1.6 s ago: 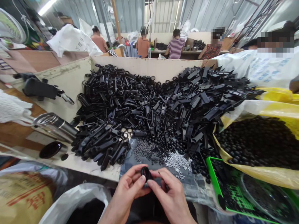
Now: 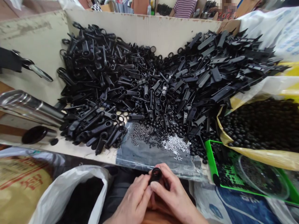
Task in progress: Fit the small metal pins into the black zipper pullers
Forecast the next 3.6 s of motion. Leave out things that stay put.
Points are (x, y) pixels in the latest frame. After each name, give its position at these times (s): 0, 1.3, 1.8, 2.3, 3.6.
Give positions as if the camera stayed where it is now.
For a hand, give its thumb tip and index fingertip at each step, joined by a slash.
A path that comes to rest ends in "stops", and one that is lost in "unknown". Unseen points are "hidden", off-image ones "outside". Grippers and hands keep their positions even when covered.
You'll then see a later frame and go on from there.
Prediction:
black ring-ended zipper puller: (156, 177) (151, 179) (150, 182) (152, 177) hidden
left hand: (150, 188)/(154, 177) (150, 171)/(151, 188) (151, 169)/(154, 182) (156, 183)/(160, 178) unknown
right hand: (152, 181)/(150, 178) (166, 164)/(163, 170) (146, 148)/(143, 142) (147, 153)/(144, 143) (142, 154)/(135, 147)

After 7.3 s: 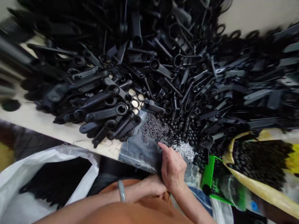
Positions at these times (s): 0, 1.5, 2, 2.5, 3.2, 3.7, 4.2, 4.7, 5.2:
black ring-ended zipper puller: (154, 108) (154, 108) (158, 126) (164, 145) (158, 153) (156, 171) (159, 174) (159, 182) (160, 177)
left hand: (176, 179)/(174, 177) (74, 95)/(79, 82) (111, 132)/(119, 124) (175, 146)/(170, 140) (172, 141)/(177, 147) (179, 171)/(167, 163) (174, 173)/(170, 166) (167, 177)/(169, 174) (170, 187)/(171, 170)
right hand: (166, 154)/(157, 145) (159, 157)/(149, 155) (151, 104)/(148, 105) (182, 155)/(173, 151) (210, 130)/(204, 122) (182, 177)/(175, 166) unknown

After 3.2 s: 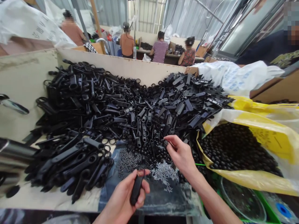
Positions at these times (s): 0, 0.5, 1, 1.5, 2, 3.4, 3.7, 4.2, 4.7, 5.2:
black ring-ended zipper puller: (137, 187) (131, 209) (138, 213) (138, 223) (142, 217) (128, 213) (128, 212) (128, 219) (127, 180) (121, 188)
left hand: (139, 169)/(149, 173) (141, 194)/(140, 194) (137, 198)/(146, 197) (137, 209)/(146, 206) (150, 223)/(152, 202) (135, 218)/(134, 216) (134, 219)/(134, 209) (135, 223)/(136, 208) (124, 182)/(125, 183) (126, 186)/(127, 191)
right hand: (166, 144)/(160, 140) (149, 201)/(137, 191) unknown

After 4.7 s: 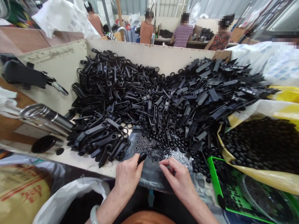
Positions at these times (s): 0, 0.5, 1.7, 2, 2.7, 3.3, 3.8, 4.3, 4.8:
black ring-ended zipper puller: (141, 159) (136, 164) (141, 172) (148, 167) (151, 173) (151, 174) (152, 173) (149, 169) (147, 168)
small metal pin: hidden hidden (151, 173) (157, 170) (158, 169) (155, 168) (154, 170) stops
left hand: (139, 160)/(139, 160) (141, 162)/(142, 167) (153, 170)/(149, 179) (156, 168)/(147, 181) (162, 175)/(159, 174) (158, 182)/(159, 177) (156, 174)/(157, 178) (154, 170)/(152, 178) (153, 168)/(153, 176)
right hand: (163, 164)/(160, 167) (154, 159)/(152, 163) (152, 173)/(151, 176) (158, 173)/(155, 172) (161, 169)/(158, 169) (158, 171)/(154, 169) (158, 172)/(154, 172) (159, 176)/(150, 171) (164, 174)/(153, 170)

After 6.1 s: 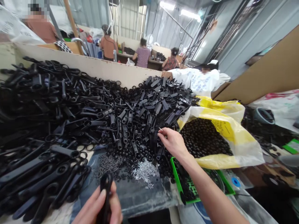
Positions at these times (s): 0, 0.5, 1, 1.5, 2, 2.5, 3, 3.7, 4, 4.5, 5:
black ring-ended zipper puller: hidden hidden hidden (107, 188) (110, 187) (117, 193) hidden hidden hidden hidden hidden
flat black plastic lever piece: hidden (153, 137) (141, 172) (114, 196) (114, 200) (116, 203) hidden hidden hidden hidden hidden
right hand: (160, 134)/(159, 134) (156, 129)/(156, 131) (146, 165)/(142, 168) (119, 192)/(118, 195) (116, 198)/(118, 205) (119, 194)/(123, 191) (88, 207)/(88, 195) (111, 128)/(112, 130) (121, 125)/(118, 126) (140, 136)/(138, 136) (130, 157)/(127, 161)

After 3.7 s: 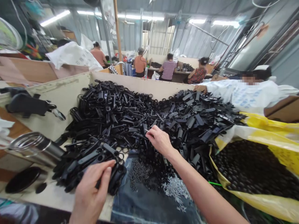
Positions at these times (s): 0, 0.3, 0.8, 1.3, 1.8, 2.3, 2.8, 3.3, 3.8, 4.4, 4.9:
black ring-ended zipper puller: hidden hidden hidden (144, 195) (146, 211) (147, 223) outside outside (149, 222) (150, 208) (148, 195)
left hand: (110, 169)/(114, 162) (139, 142)/(145, 139) (142, 133)/(151, 129) (153, 183)/(151, 176) (152, 216)/(156, 204) outside/(159, 217) outside outside outside (157, 217)/(161, 216) (156, 196)/(158, 191)
right hand: (146, 135)/(146, 137) (155, 134)/(152, 135) (171, 148)/(169, 148) (168, 168)/(162, 171) (154, 203)/(147, 200) (156, 220)/(151, 223) outside outside (159, 218)/(150, 215) (161, 205)/(155, 209) (156, 190)/(152, 188)

